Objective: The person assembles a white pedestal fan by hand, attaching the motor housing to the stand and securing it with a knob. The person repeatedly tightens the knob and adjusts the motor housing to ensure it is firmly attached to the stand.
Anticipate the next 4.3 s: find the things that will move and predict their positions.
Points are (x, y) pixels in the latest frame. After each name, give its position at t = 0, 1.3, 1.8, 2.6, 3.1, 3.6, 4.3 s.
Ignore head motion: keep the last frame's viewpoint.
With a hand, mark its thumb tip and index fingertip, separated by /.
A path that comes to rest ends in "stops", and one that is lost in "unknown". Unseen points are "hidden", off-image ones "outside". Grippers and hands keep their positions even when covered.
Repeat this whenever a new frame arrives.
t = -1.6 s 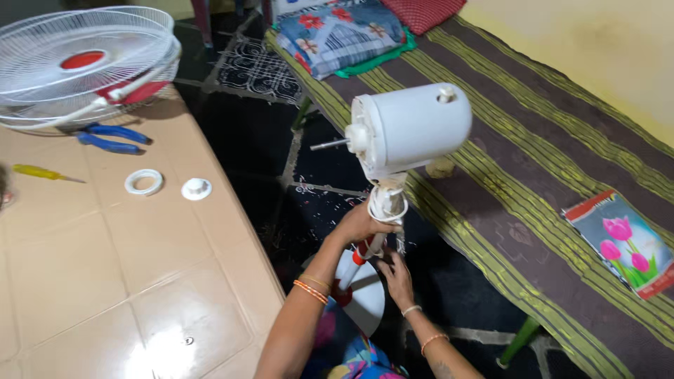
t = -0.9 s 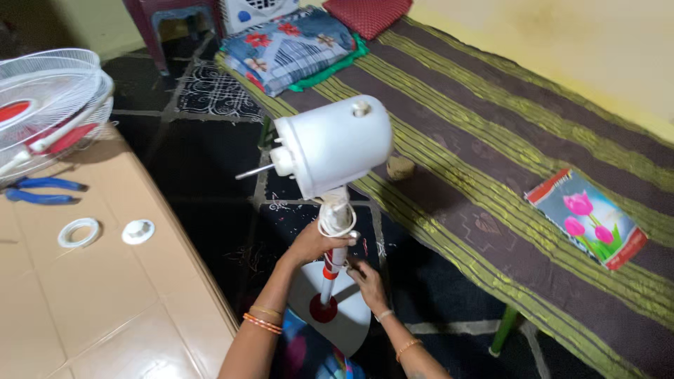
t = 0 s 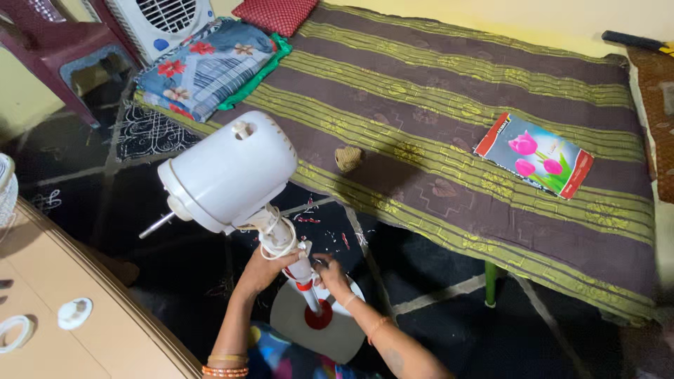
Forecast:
white pedestal fan motor housing: (230, 174) (232, 169) (210, 168) (214, 169) (211, 173) (205, 165) (204, 165)
small white tightening knob: (319, 270) (320, 267) (316, 265) (310, 262) (315, 259) stops
left hand: (299, 255)/(295, 242) (301, 254)/(297, 242) (293, 252)/(291, 243) (290, 248)/(287, 234) (292, 249)/(288, 232) (292, 248)/(288, 229) (297, 246)/(289, 225)

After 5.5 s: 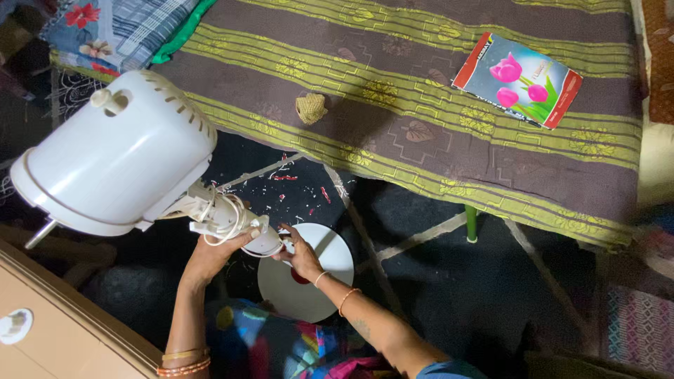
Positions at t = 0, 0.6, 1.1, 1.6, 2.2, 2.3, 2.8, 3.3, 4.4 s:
white pedestal fan motor housing: (116, 155) (124, 154) (130, 154) (140, 156) (161, 157) (170, 150) (186, 152) (199, 142) (182, 151)
small white tightening knob: (288, 245) (287, 245) (289, 249) (291, 253) (292, 252) (291, 257) (294, 260) hidden (296, 254)
left hand: (254, 235)/(246, 214) (256, 237)/(246, 216) (257, 238)/(250, 225) (258, 240)/(251, 227) (258, 242)/(255, 227) (260, 242)/(255, 226) (260, 245)/(253, 227) stops
right hand: (272, 259)/(282, 224) (285, 252)/(285, 252) (292, 252)/(287, 257) (280, 268)/(280, 240) (268, 269)/(285, 239) (275, 272)/(282, 241) (272, 273)/(291, 245) (276, 269)/(293, 251) (297, 262)/(299, 244)

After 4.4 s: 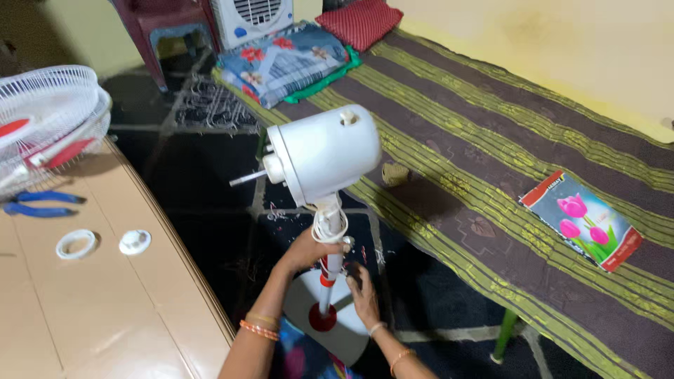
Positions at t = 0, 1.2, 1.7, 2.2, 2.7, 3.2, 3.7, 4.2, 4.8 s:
white pedestal fan motor housing: (322, 155) (324, 152) (330, 155) (305, 152) (302, 153) (307, 149) (311, 147) (300, 143) (298, 147)
small white tightening knob: (349, 273) (347, 271) (344, 267) (341, 262) (339, 257) stops
left hand: (344, 248)/(340, 229) (345, 246)/(337, 229) (349, 238)/(334, 214) (341, 226)/(319, 205) (341, 226)/(317, 203) (343, 226)/(319, 201) (342, 232)/(320, 199) (335, 233)/(322, 200) (336, 239)/(327, 208)
right hand: (348, 280)/(353, 266) (354, 264)/(348, 262) (322, 283)/(344, 247) (318, 277)/(324, 256) (342, 254)/(339, 251) (346, 257)/(340, 251) (338, 240)/(338, 246) (345, 251)/(341, 249) (333, 245)/(337, 252)

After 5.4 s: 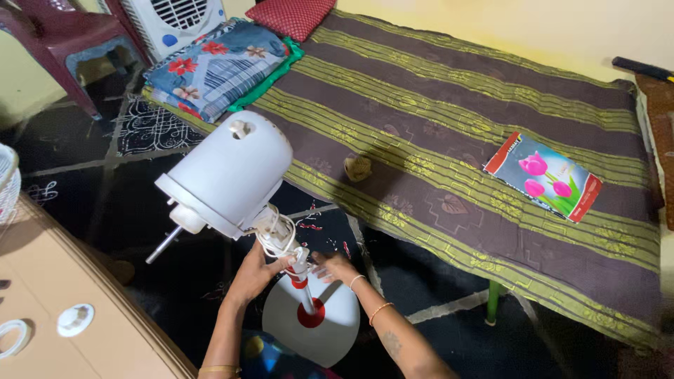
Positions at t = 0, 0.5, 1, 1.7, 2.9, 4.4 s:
white pedestal fan motor housing: (226, 174) (219, 175) (214, 176) (218, 175) (233, 172) (279, 209)
left hand: (294, 259)/(280, 228) (293, 255)/(281, 234) (293, 254)/(279, 231) (293, 255)/(282, 233) (277, 242)/(272, 224) (305, 258)/(298, 240)
right hand: (313, 254)/(313, 266) (314, 272)/(308, 260) (316, 278)/(309, 259) (305, 257)/(307, 264) (295, 280)/(311, 240) (315, 278)/(304, 266)

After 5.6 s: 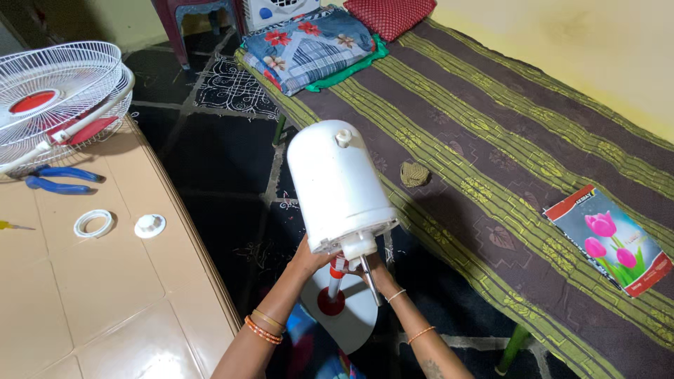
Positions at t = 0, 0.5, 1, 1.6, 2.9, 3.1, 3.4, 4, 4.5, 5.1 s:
white pedestal fan motor housing: (339, 184) (332, 176) (325, 166) (250, 181) (259, 179) (262, 177) (285, 171) (299, 173) (310, 161) (315, 160)
left hand: (346, 245)/(345, 231) (343, 236)/(344, 227) (343, 227)/(345, 217) (333, 233)/(328, 225) (348, 228)/(337, 224) (364, 229)/(346, 219) (373, 222)/(360, 221) (361, 241)/(358, 221) (355, 237)/(345, 226) (351, 238)/(348, 228)
right hand: (351, 258)/(350, 244) (348, 268)/(352, 244) (354, 283)/(352, 255) (330, 278)/(339, 261) (338, 270)/(347, 256) (338, 271)/(347, 258) (342, 270)/(352, 257) (333, 281)/(349, 277) (343, 291)/(353, 263) (359, 260)/(356, 258)

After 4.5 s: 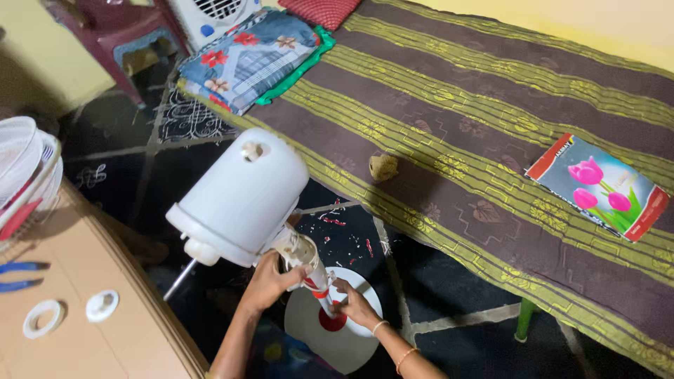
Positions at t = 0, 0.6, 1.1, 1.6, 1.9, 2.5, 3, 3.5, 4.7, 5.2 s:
white pedestal fan motor housing: (240, 198) (246, 196) (264, 192) (268, 195) (271, 194) (275, 200) (290, 197) (301, 193) stops
left hand: (306, 268)/(298, 255) (302, 269)/(302, 257) (313, 255)/(312, 252) (317, 253)/(311, 253) (315, 262)/(313, 253) (314, 257)/(307, 252) (318, 262)/(314, 251) (316, 264)/(311, 246) (314, 257)/(307, 243) (312, 263)/(307, 248)
right hand: (326, 310)/(334, 277) (336, 274)/(335, 271) (325, 308)/(321, 284) (307, 299)/(323, 284) (319, 306)/(317, 287) (304, 294)/(315, 283) (315, 306)/(317, 286) (312, 295)/(320, 273) (308, 303)/(312, 288) (318, 303)/(317, 292)

